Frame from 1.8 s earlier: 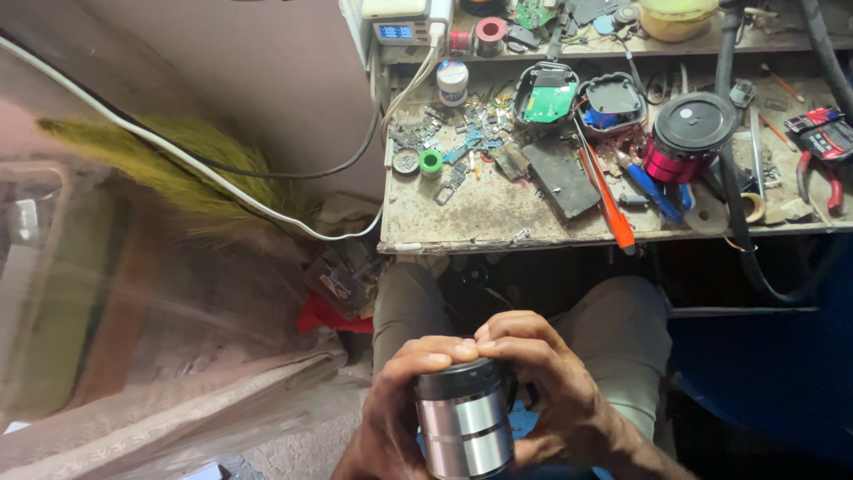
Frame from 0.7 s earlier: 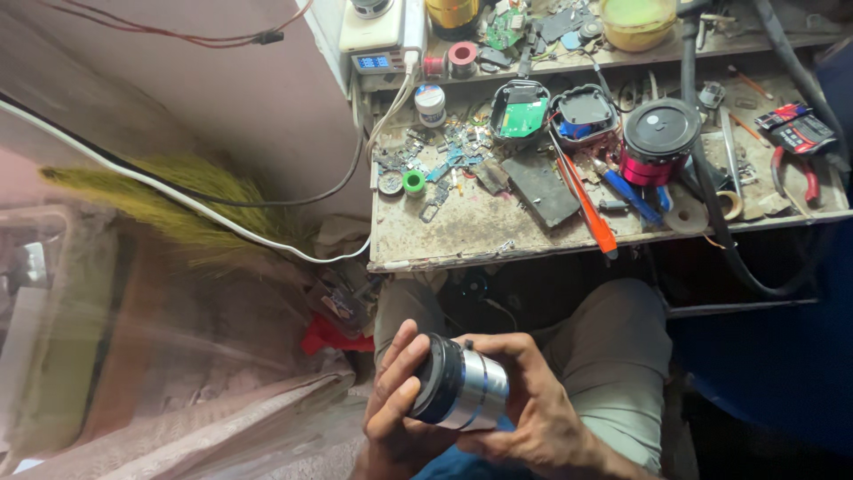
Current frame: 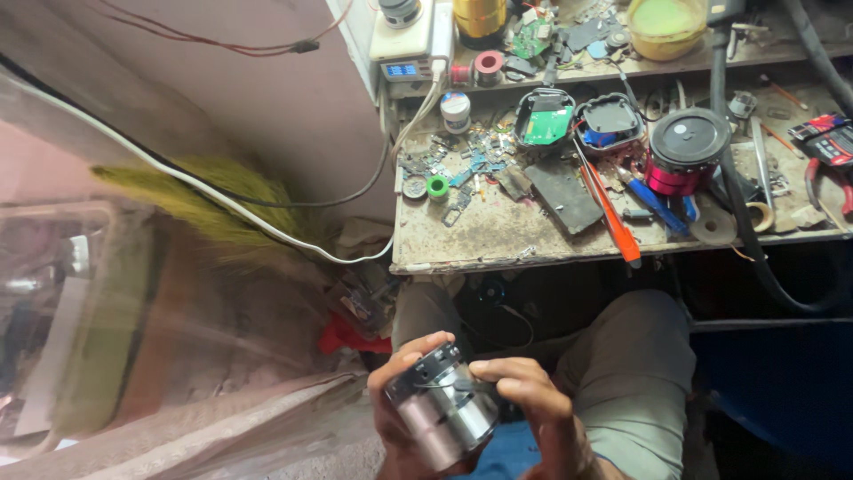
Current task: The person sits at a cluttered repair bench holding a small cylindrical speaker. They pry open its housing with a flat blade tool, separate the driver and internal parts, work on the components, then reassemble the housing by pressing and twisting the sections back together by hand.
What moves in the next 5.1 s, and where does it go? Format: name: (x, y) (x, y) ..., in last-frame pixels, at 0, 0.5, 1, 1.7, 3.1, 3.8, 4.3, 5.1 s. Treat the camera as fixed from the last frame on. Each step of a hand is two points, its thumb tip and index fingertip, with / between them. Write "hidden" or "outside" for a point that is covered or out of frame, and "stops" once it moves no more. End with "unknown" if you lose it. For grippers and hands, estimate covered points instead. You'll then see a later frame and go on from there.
silver cylindrical speaker with black cap: (443, 407) (431, 426) (447, 401) (497, 402) (492, 403) (483, 405) (484, 397) (434, 349)
left hand: (475, 410)/(410, 362) (444, 454)/(427, 370) (472, 441)/(426, 355) (481, 434)/(455, 354) (472, 440)/(474, 351) (472, 463)/(466, 348) (494, 461)/(478, 345) (423, 344)/(409, 303)
right hand: outside/(507, 384) outside/(467, 355) outside/(495, 336) (507, 454)/(507, 344) (502, 450)/(496, 351) (498, 462)/(484, 355) (505, 445)/(482, 344) (646, 325)/(658, 264)

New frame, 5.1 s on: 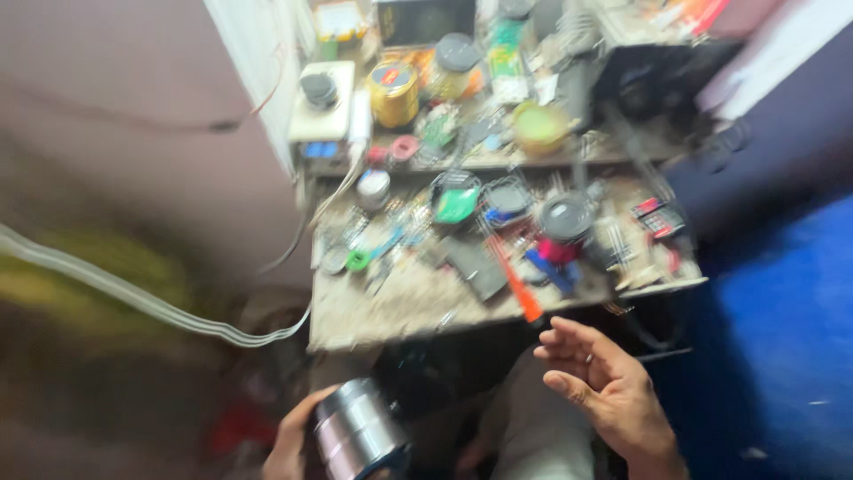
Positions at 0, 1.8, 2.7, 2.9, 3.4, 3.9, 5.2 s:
silver cylindrical speaker with black cap: (360, 431) (332, 410) (399, 348) (390, 345) (382, 364) (339, 352) (388, 383)
small white glue tube: hidden hidden (402, 294) (403, 297) (405, 308) (430, 248) (440, 285)
left hand: (348, 426)/(331, 382) (318, 476)/(321, 350) (400, 386)/(388, 301) (391, 379)/(381, 299) (367, 410)/(388, 312) (299, 396)/(346, 297) (376, 442)/(381, 326)
right hand: (554, 379)/(556, 322) (605, 127)/(607, 130) (419, 308)/(411, 299) (421, 309)/(411, 299) (411, 308)/(404, 306) (428, 275)/(429, 263) (444, 296)/(432, 290)

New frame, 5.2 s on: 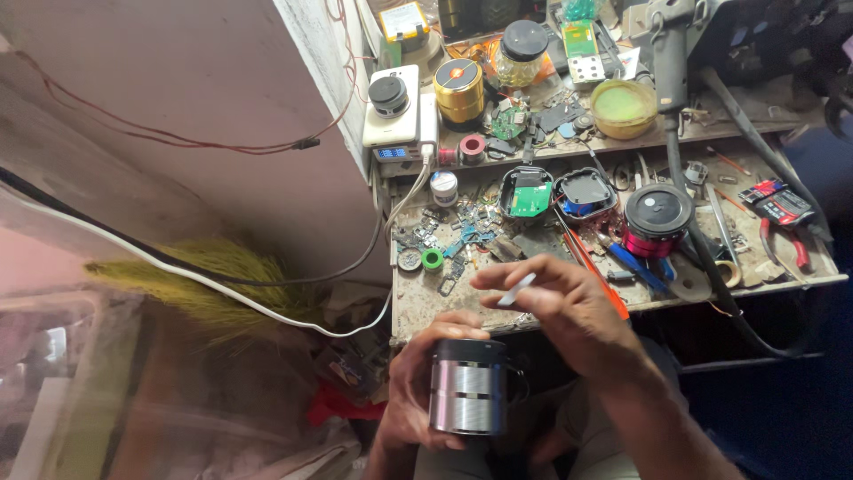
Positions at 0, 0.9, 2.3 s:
silver cylindrical speaker with black cap: (468, 387) (471, 417) (436, 392)
small white glue tube: (517, 289) (539, 390) (491, 300)
left hand: (458, 444)/(458, 329) outside/(449, 356) (448, 453)/(424, 369)
right hand: (522, 300)/(508, 295) (555, 410)/(545, 388) (489, 303)/(493, 295)

